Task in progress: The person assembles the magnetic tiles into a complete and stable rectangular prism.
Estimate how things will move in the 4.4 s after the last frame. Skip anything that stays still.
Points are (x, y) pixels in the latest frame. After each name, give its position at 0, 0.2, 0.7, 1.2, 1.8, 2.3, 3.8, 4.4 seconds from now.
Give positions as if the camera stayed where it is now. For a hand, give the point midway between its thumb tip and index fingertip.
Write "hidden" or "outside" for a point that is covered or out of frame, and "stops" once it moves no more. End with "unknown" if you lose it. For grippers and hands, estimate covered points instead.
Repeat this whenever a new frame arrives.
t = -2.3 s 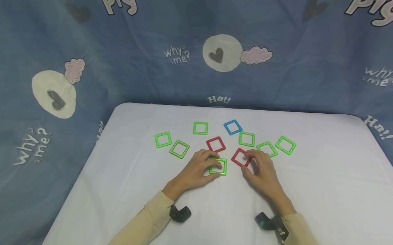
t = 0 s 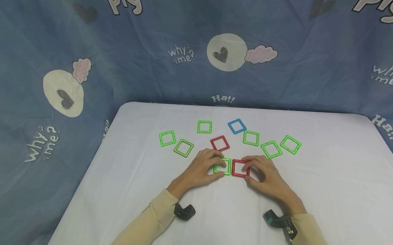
left hand: (219, 170) (219, 170) (219, 170) (219, 170) (219, 168) (217, 160) (216, 142) (216, 142)

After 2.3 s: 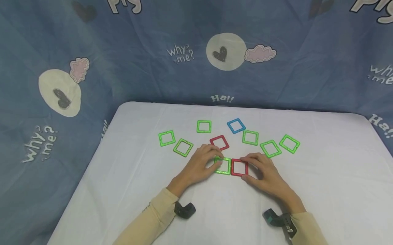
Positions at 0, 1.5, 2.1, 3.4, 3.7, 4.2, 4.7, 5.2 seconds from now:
red square magnetic tile: (239, 167) (239, 166) (240, 165) (242, 160) stops
red square magnetic tile: (219, 143) (220, 143) (219, 143) (216, 135) (215, 137) (214, 142) (214, 146) (216, 148)
green square magnetic tile: (222, 166) (222, 166) (222, 166) (225, 158) stops
left hand: (216, 160) (216, 141) (215, 141) (214, 136) (214, 138) (212, 143) (212, 147) (213, 150)
right hand: (236, 168) (235, 167) (236, 167) (239, 162) stops

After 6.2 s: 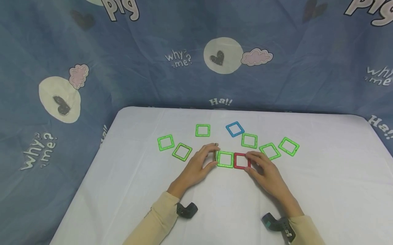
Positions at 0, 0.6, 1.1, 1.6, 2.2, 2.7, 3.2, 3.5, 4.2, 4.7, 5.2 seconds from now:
right hand: (239, 162) (239, 162) (239, 162) (239, 162) (243, 160) (259, 155) (258, 156) (258, 156) (266, 149) (276, 150) (264, 150)

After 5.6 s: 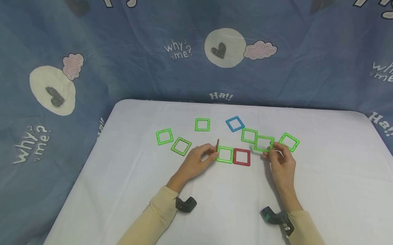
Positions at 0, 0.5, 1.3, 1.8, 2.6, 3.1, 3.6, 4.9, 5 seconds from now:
green square magnetic tile: (264, 144) (262, 141) (253, 139) (247, 138) (237, 139) (233, 139) (232, 140) stops
right hand: (264, 147) (260, 146) (251, 144) (247, 144) (238, 142) (233, 141) (232, 143) stops

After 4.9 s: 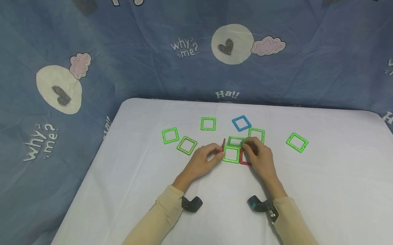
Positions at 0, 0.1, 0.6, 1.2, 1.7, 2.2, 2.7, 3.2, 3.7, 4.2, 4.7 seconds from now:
right hand: (237, 144) (237, 144) (236, 145) (236, 145) (235, 145) (235, 145) (235, 145) (235, 145) (236, 145) (243, 142) (253, 140)

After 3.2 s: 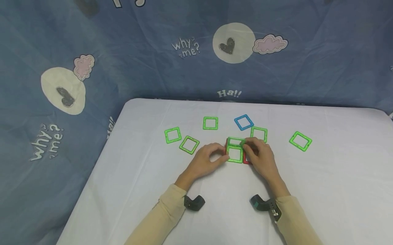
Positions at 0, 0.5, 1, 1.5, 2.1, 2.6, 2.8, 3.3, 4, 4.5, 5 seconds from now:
green square magnetic tile: (300, 141) (300, 141) (300, 141) (300, 141) (300, 141) (300, 141) (300, 141) (300, 141) (303, 143) (304, 142) (309, 138)
right hand: (237, 144) (238, 144) (246, 141) (255, 139) (262, 137) (277, 135) (283, 135) (292, 136) (292, 139) (293, 140) (304, 137)

